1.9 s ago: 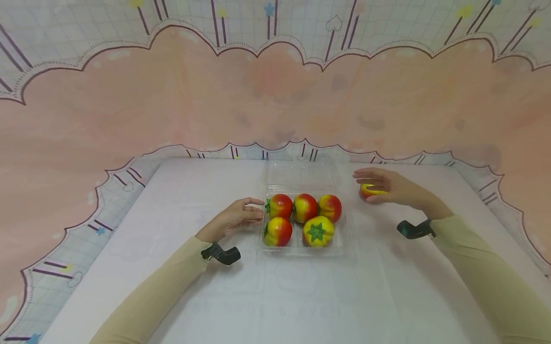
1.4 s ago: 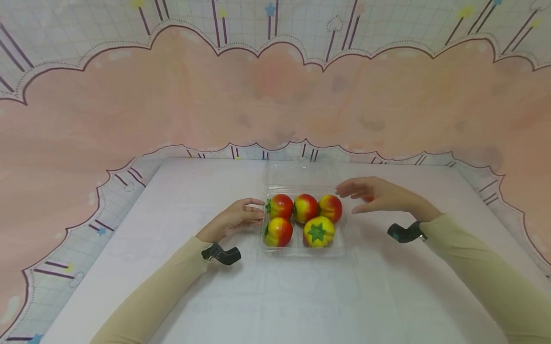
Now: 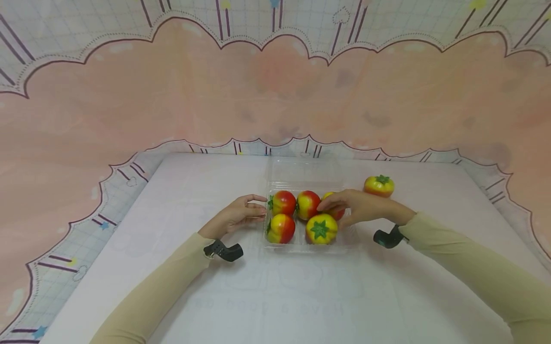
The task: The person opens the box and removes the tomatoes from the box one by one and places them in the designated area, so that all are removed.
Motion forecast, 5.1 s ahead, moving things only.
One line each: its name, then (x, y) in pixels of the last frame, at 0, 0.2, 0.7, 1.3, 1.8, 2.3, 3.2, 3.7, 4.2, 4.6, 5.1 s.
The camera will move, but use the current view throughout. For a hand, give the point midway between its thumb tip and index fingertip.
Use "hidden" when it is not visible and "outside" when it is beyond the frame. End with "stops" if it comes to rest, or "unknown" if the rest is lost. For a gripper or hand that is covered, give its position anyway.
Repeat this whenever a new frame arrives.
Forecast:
right hand: (321, 220) (320, 220) (318, 223) (317, 225) (317, 227) (316, 227) (313, 228) (312, 229) (314, 227) (317, 224) (321, 220)

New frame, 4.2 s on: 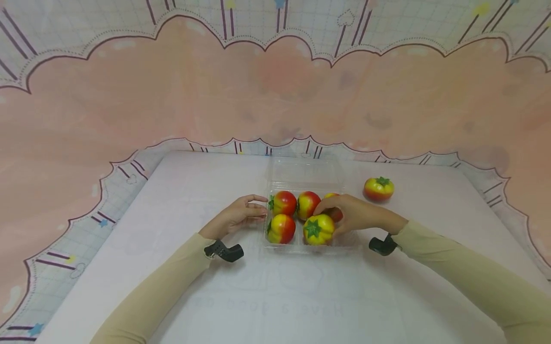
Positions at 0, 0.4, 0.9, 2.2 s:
red and yellow tomato: (319, 229) (321, 228) (326, 225) (353, 202)
right hand: (315, 227) (317, 225) (321, 221) (350, 200)

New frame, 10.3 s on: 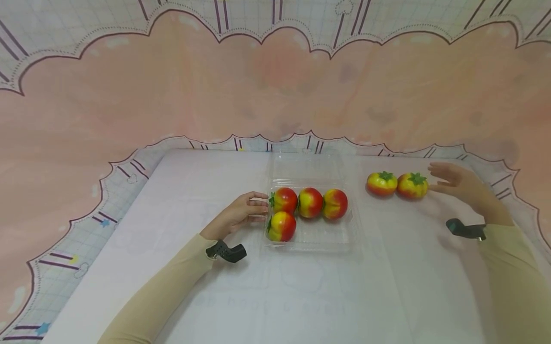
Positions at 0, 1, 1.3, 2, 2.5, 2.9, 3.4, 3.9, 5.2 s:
right hand: (421, 176) (385, 174) (368, 181) (339, 193) (332, 194) (329, 194) (329, 196) (328, 199) (329, 207)

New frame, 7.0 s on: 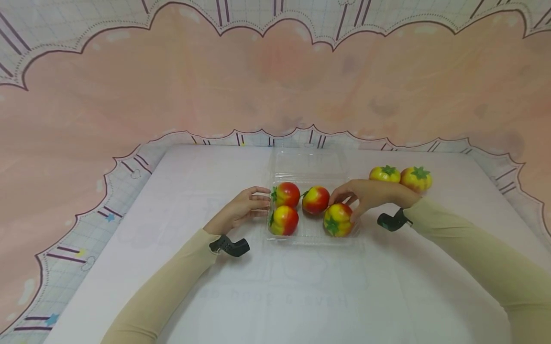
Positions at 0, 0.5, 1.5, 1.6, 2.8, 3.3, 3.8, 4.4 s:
red and yellow tomato: (338, 220) (338, 220) (339, 220) (339, 220) (343, 216) (348, 211) (355, 202) (369, 187)
right hand: (332, 214) (332, 215) (331, 217) (332, 216) (337, 211) (342, 207) (350, 199) (366, 185)

